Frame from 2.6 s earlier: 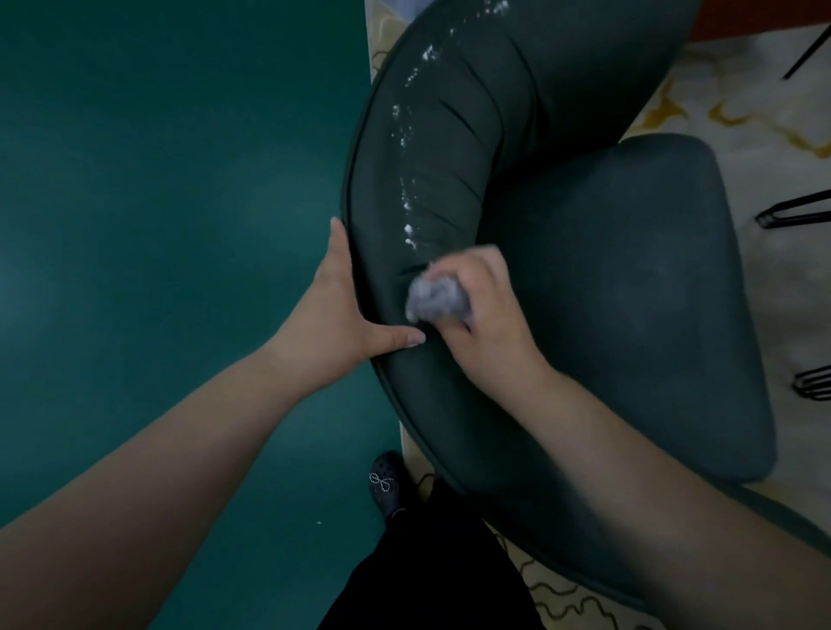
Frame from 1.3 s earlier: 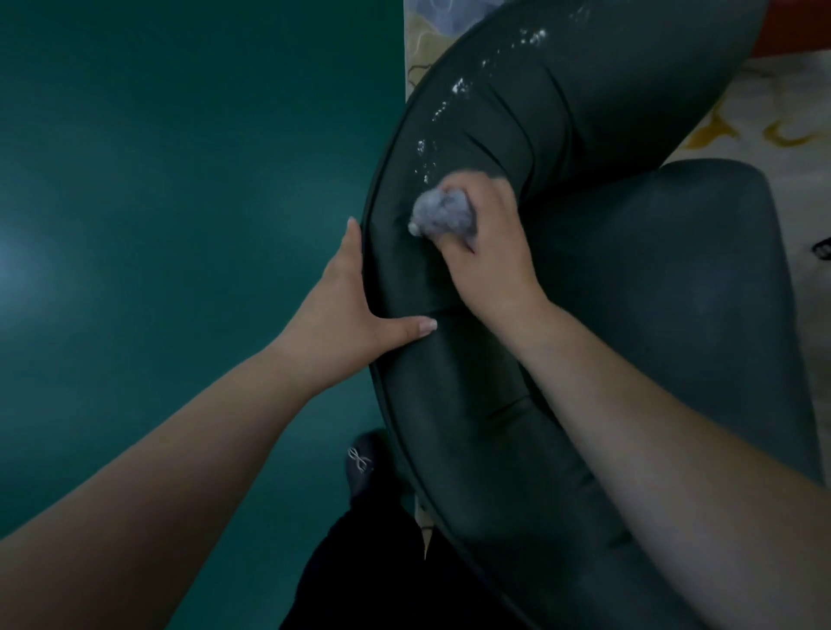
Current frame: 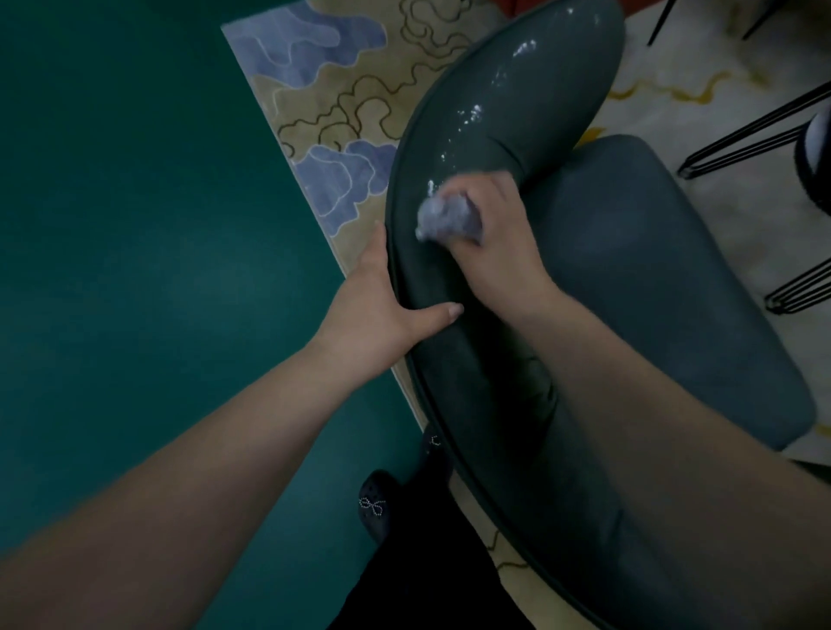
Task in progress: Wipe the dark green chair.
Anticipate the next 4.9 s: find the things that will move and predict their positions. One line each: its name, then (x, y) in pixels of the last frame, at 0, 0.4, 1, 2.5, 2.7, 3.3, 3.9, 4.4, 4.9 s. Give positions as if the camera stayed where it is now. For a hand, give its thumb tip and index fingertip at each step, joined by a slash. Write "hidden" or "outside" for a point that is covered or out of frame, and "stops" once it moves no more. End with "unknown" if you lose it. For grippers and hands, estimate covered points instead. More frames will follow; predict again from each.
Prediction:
crumpled gray-blue cloth: (448, 218) (461, 250) (454, 139) (524, 68) (574, 6) (608, 12) outside outside (627, 9)
left hand: (458, 310)/(421, 221) (456, 280)/(426, 182) (454, 212)/(431, 136) (514, 96)/(511, 38) (536, 88)/(521, 27) (568, 55)/(552, 19) (568, 57)/(554, 15) (565, 57)/(548, 21) (565, 57)/(547, 19)
right hand: (440, 233)/(437, 202) (463, 269)/(449, 231) (458, 151)/(453, 120) (518, 90)/(523, 49) (568, 22)/outside (606, 32)/outside (618, 1)/outside (621, 1)/outside (620, 8)/outside

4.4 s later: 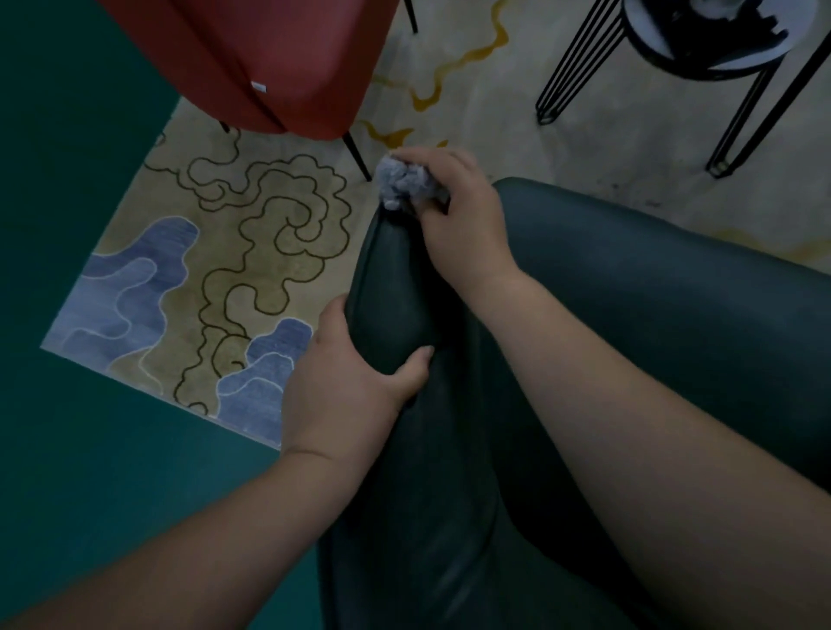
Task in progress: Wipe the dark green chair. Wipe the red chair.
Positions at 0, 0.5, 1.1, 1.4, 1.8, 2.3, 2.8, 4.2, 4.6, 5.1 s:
crumpled gray-blue cloth: (406, 182) (437, 205) (411, 225) (438, 230) (479, 271) (480, 328) (474, 350) (121, 342) outside (58, 47)
left hand: (428, 346)/(366, 298) (428, 346)/(364, 300) (428, 346)/(371, 305) (429, 344)/(369, 303) (429, 345)/(367, 297) (429, 345)/(365, 296) (421, 339)/(354, 307) outside outside outside
right hand: (422, 199)/(399, 157) (430, 215)/(446, 157) (400, 231)/(400, 191) (425, 222)/(433, 183) (471, 273)/(471, 249) (468, 330)/(473, 309) (461, 347)/(469, 338) (64, 315)/(111, 261) outside (3, 3)/outside

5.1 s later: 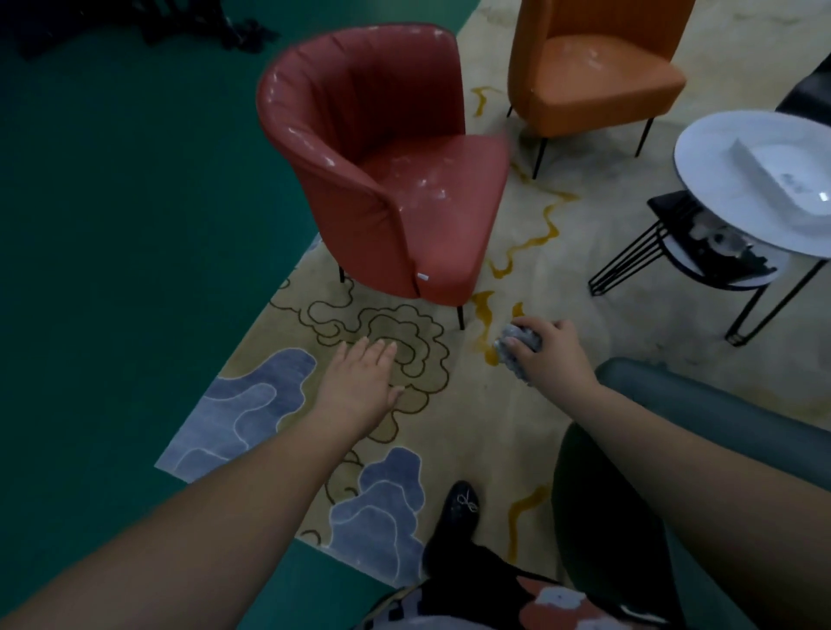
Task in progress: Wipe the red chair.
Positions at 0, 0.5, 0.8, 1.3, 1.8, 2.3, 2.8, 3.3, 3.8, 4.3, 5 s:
crumpled gray-blue cloth: (517, 348) (495, 241) (523, 191) (576, 134) (548, 102) (490, 102) (444, 146) (398, 164) (388, 197) (394, 188) (389, 162)
left hand: (405, 378)/(392, 332) (403, 267)/(391, 235) (427, 203)/(421, 178) (481, 160)/(474, 140) (476, 148)/(455, 139) (440, 162)/(415, 162) (431, 188)/(408, 196) (410, 206)/(391, 211) (391, 209)/(374, 210) (384, 195)/(368, 196) (385, 183)/(369, 181)
right hand: (505, 333)/(513, 318) (485, 228)/(491, 220) (516, 180)/(522, 174) (570, 125)/(574, 120) (541, 97)/(538, 94) (484, 103)/(480, 95) (444, 149)/(441, 142) (397, 167)/(396, 157) (398, 191)/(382, 194) (404, 186)/(391, 187) (401, 162)/(387, 163)

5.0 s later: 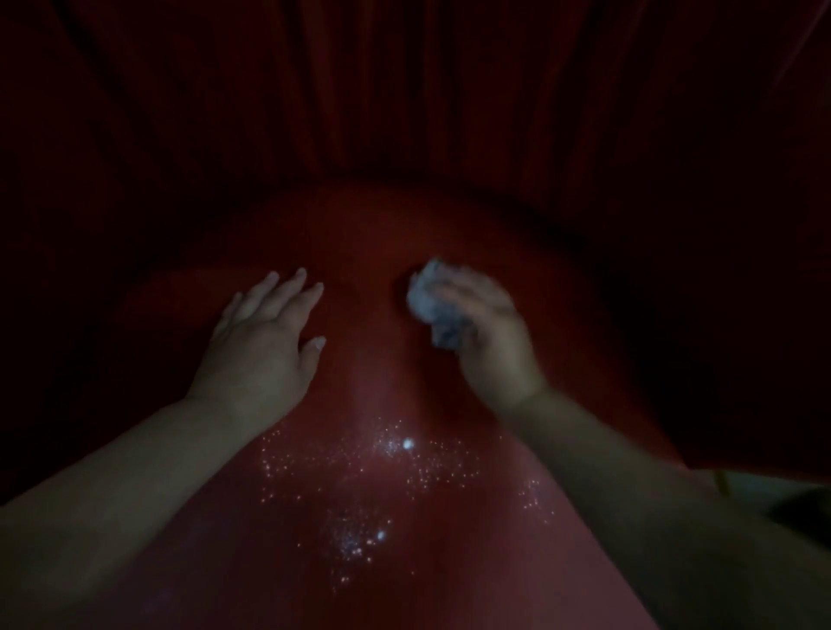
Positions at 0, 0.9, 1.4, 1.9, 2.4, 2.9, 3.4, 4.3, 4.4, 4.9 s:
crumpled gray-blue cloth: (436, 300) (535, 351) (578, 410) (564, 459) (463, 413) (367, 385) (250, 351) (250, 439) (241, 443) (302, 503)
left hand: (321, 331)/(317, 274) (409, 350)/(418, 293) (399, 346)/(407, 292) (302, 366)/(302, 310) (209, 364)/(205, 307) (191, 400)/(187, 338) (198, 418)/(191, 351) (211, 480)/(195, 408) (214, 481)/(196, 409) (223, 487)/(195, 413)
right hand: (459, 335)/(430, 294) (565, 382)/(536, 338) (591, 454)/(583, 394) (559, 494)/(598, 446) (464, 443)/(491, 390) (395, 418)/(371, 360) (274, 377)/(241, 330) (287, 451)/(233, 435) (242, 466)/(221, 439) (297, 494)/(273, 472)

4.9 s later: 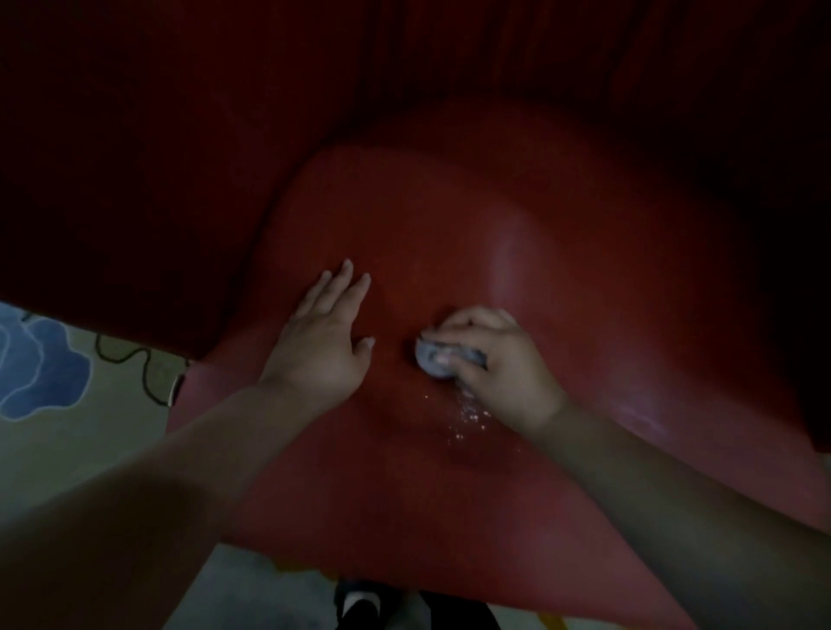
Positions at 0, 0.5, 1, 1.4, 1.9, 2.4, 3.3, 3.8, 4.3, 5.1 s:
crumpled gray-blue cloth: (444, 357) (460, 386) (478, 387) (549, 402) (580, 396) (682, 387) (558, 225) (481, 211) (411, 211) (613, 372)
left hand: (372, 333)/(362, 265) (385, 344)/(372, 275) (397, 365)/(388, 296) (407, 374)/(398, 308) (430, 379)/(424, 313) (449, 384)/(447, 320) (431, 343)/(431, 283) (388, 326)/(358, 274) (412, 347)/(356, 269) (510, 389)/(512, 322)
right hand: (440, 349)/(425, 324) (457, 398)/(447, 370) (474, 410)/(475, 364) (537, 431)/(546, 375) (561, 391)/(588, 366) (666, 393)/(702, 366) (549, 217)/(554, 220) (487, 209)/(490, 169) (412, 215)/(410, 176) (592, 407)/(614, 346)

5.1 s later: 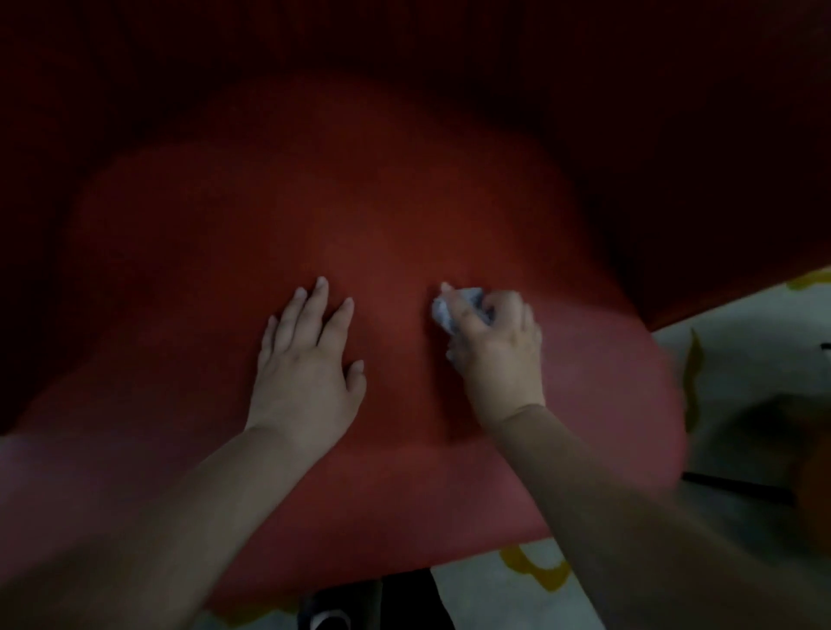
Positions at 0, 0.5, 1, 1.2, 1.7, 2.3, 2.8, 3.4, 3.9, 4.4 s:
crumpled gray-blue cloth: (458, 312) (458, 356) (556, 212) (542, 228) (566, 211) (594, 190) (484, 119) (324, 91) (344, 191) (358, 119)
left hand: (361, 357)/(346, 291) (365, 358)/(350, 292) (368, 342)/(365, 283) (442, 328)/(440, 264) (508, 292)/(499, 232) (445, 273)/(434, 215) (389, 244)/(375, 188) (285, 237)/(246, 190) (261, 245)/(225, 189) outside
right hand: (452, 351)/(451, 287) (449, 371)/(450, 336) (555, 235)/(553, 191) (545, 257)/(536, 212) (608, 277)/(609, 273) (584, 214)/(574, 195) (494, 110)/(503, 101) (331, 88)/(303, 63) (356, 198)/(318, 169) (339, 85)/(393, 31)

